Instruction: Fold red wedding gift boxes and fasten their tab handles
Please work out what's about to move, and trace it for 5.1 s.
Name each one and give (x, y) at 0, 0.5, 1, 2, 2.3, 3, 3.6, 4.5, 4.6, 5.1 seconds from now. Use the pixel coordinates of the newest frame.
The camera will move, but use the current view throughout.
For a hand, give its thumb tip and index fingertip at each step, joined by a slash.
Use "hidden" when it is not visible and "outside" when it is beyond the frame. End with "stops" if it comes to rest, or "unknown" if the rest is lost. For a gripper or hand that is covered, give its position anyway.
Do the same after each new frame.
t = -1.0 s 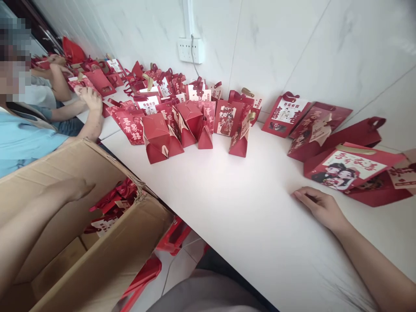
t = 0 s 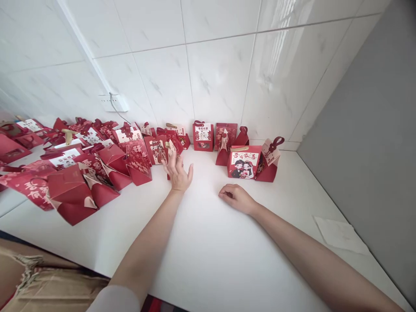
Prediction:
red wedding gift box with cartoon couple, cream flap and gold tab: (171, 160) (195, 166) (219, 180) (218, 177) (219, 177) (222, 191) (214, 195) (213, 173) stops
left hand: (192, 165)/(180, 154) (187, 161)/(190, 159) (206, 169)/(219, 173) (204, 164)/(219, 169) (204, 164)/(219, 168) (221, 175)/(219, 174) (218, 182)/(211, 184) unknown
right hand: (221, 195)/(220, 199) (222, 191)/(224, 175) (225, 186)/(225, 176) (226, 187)/(225, 173) (226, 187)/(225, 174) (237, 184)/(238, 166) (226, 191)/(222, 182) (226, 187)/(229, 168) (225, 187)/(227, 170) (225, 188)/(226, 175)

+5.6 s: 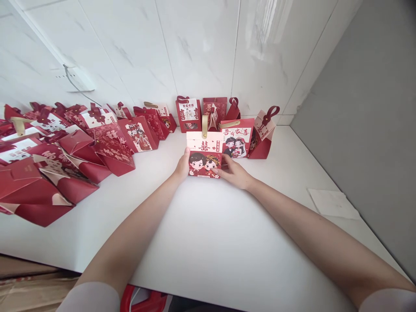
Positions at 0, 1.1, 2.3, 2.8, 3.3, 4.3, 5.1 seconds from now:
left hand: (187, 147)/(201, 152) (187, 146)/(200, 151) (188, 146)/(199, 152) (186, 145)/(194, 147) (206, 163)/(204, 142) stops
right hand: (214, 170)/(214, 156) (214, 169)/(215, 153) (215, 169)/(215, 156) (213, 183)/(218, 148) (216, 173)/(217, 145) (214, 172)/(210, 157) (213, 172)/(210, 158)

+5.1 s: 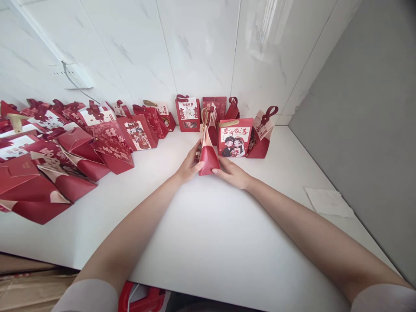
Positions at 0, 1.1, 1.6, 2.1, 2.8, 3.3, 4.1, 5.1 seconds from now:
red wedding gift box with cartoon couple, cream flap and gold tab: (208, 154) (208, 154) (208, 154) (203, 153) (203, 153) (197, 163) (204, 161) (206, 165)
left hand: (203, 163)/(201, 139) (204, 163)/(201, 140) (204, 162)/(201, 140) (196, 156)/(207, 151) (191, 150)/(194, 144) (192, 146)/(199, 144) (195, 162)/(201, 157) (195, 163)/(197, 158)
right hand: (212, 170)/(209, 157) (213, 170)/(210, 156) (213, 170)/(209, 155) (212, 176)/(211, 153) (211, 182)/(209, 154) (212, 180)/(212, 150) (215, 173)/(214, 152) (216, 175)/(214, 156)

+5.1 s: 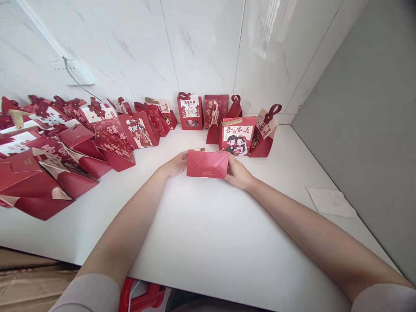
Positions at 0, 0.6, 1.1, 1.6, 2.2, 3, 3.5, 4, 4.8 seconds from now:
red wedding gift box with cartoon couple, cream flap and gold tab: (207, 163) (202, 158) (199, 151) (204, 149) (199, 147) (189, 146) (195, 151) stops
left hand: (197, 161)/(198, 156) (188, 147)/(196, 140) (187, 153)/(192, 142) (193, 152)/(199, 144) (192, 148)/(200, 139) (172, 140)/(197, 139) (181, 142)/(199, 144) (187, 143)/(200, 146) (188, 143)/(201, 146)
right hand: (218, 174)/(215, 154) (224, 161)/(223, 142) (213, 177)/(223, 141) (217, 167)/(220, 146) (219, 170)/(208, 164) (215, 179)/(206, 158) (216, 176)/(208, 157) stops

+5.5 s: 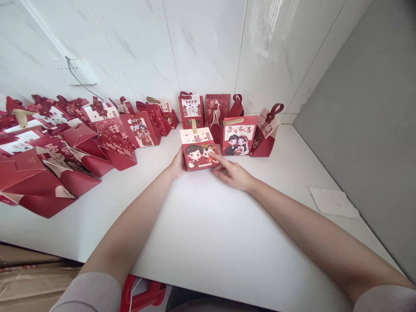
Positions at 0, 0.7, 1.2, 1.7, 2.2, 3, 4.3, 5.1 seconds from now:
right hand: (218, 174)/(210, 154) (218, 174)/(211, 154) (218, 174)/(211, 154) (218, 174)/(210, 154) (218, 174)/(210, 154) (218, 174)/(210, 154) (217, 174)/(210, 154) (214, 174)/(214, 166)

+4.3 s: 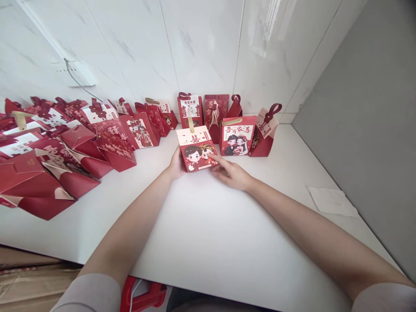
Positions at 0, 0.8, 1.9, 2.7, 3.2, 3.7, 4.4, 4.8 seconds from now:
red wedding gift box with cartoon couple, cream flap and gold tab: (197, 149) (206, 151) (208, 150) (191, 143) (204, 150) (203, 150) (205, 159) (203, 151)
right hand: (217, 174)/(209, 155) (213, 174)/(213, 166) (218, 169)/(223, 172) (218, 172)/(210, 155) (217, 172)/(212, 154) (216, 168)/(215, 148) (217, 164)/(210, 151) (213, 173)/(205, 163)

